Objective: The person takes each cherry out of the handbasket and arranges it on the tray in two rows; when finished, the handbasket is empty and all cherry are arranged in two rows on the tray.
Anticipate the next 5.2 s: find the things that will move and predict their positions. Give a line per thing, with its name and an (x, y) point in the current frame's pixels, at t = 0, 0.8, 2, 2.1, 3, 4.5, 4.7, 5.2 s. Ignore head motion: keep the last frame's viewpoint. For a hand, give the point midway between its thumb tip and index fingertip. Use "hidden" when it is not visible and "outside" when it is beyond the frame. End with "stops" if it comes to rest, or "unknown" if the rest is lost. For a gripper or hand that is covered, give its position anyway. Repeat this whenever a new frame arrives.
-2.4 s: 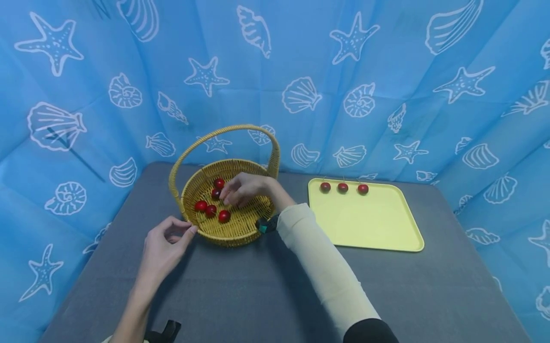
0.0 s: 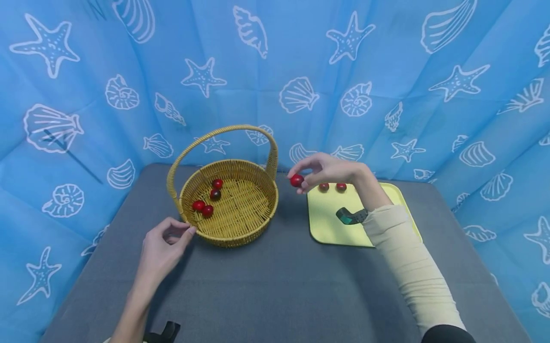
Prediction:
red cherry: (297, 180) (359, 178) (379, 189) stops
right hand: (302, 182) (363, 179) (382, 186) (384, 185) (359, 175) (266, 187) (253, 186) (230, 181)

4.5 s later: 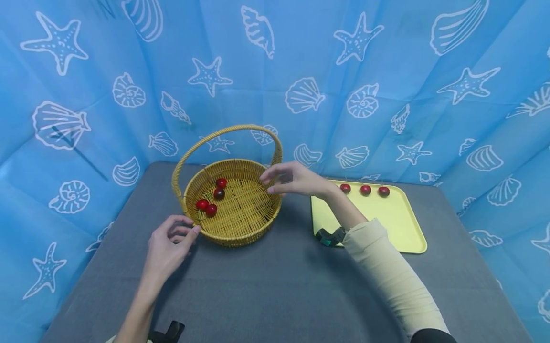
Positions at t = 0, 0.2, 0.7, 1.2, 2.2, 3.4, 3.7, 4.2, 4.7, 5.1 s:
dark red cherry: (219, 193) (219, 193) (219, 193) (219, 193) (217, 199) (242, 186) (256, 187) (308, 187) (327, 198) (328, 206)
right hand: (270, 187) (257, 186) (234, 180) (229, 182) (224, 198) (243, 188) (258, 190) (312, 191) (331, 201) (332, 209)

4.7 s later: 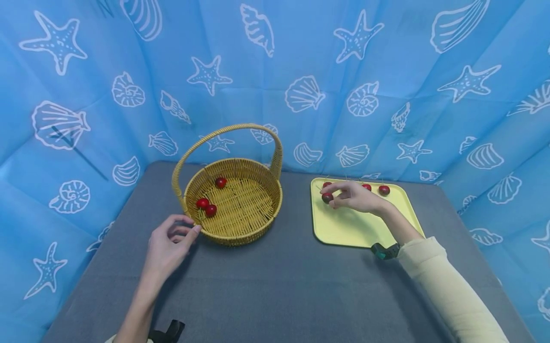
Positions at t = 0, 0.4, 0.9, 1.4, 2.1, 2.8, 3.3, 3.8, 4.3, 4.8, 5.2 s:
dark red cherry: (327, 197) (328, 205) stops
red cherry: (211, 211) (211, 211) (211, 211) (211, 211) (211, 211) (211, 211) (211, 211) (211, 211) (211, 211) (214, 200) (220, 190)
right hand: (332, 200) (332, 208) (334, 210) (327, 201) (275, 190) (228, 185) (219, 187) (217, 202) (216, 211) (217, 202) (222, 192)

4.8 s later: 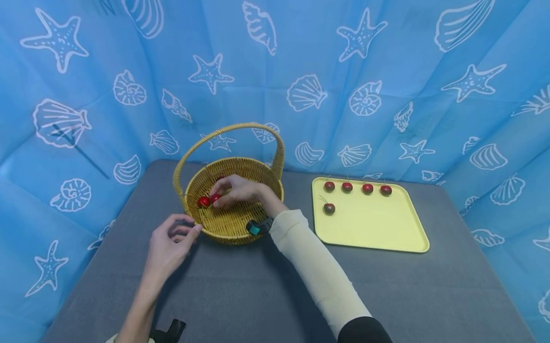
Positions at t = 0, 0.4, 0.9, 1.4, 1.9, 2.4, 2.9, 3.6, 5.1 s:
red cherry: (215, 199) (221, 190) (242, 183) (291, 189) (336, 198) (350, 207) stops
right hand: (218, 201) (223, 191) (243, 187) (291, 194) (339, 200) (353, 209) (355, 206) (311, 188) (214, 185)

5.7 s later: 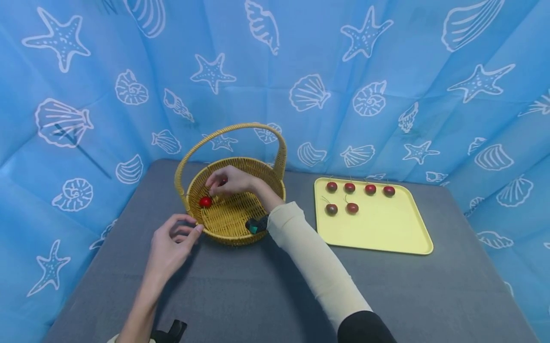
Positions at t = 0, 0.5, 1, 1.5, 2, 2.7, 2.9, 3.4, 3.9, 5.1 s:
bright red cherry: (205, 202) (205, 203) (209, 207) (213, 195) (235, 195) (301, 194) (320, 194) (355, 200) (362, 203) (372, 206)
right hand: (215, 190) (215, 203) (215, 205) (218, 196) (239, 195) (299, 197) (318, 196) (349, 201) (364, 200) (374, 206)

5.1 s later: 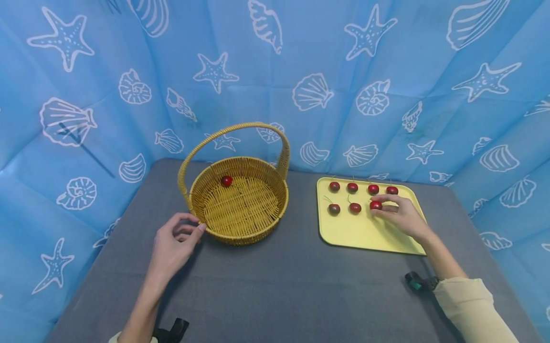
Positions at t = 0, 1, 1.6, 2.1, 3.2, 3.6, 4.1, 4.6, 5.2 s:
red cherry: (226, 181) (226, 181) (226, 181) (226, 181) (226, 181) (226, 181) (223, 185) (223, 193) (228, 193)
right hand: (377, 206) (373, 199) (325, 191) (280, 185) (239, 169) (232, 173) (228, 184) (229, 193) (229, 197)

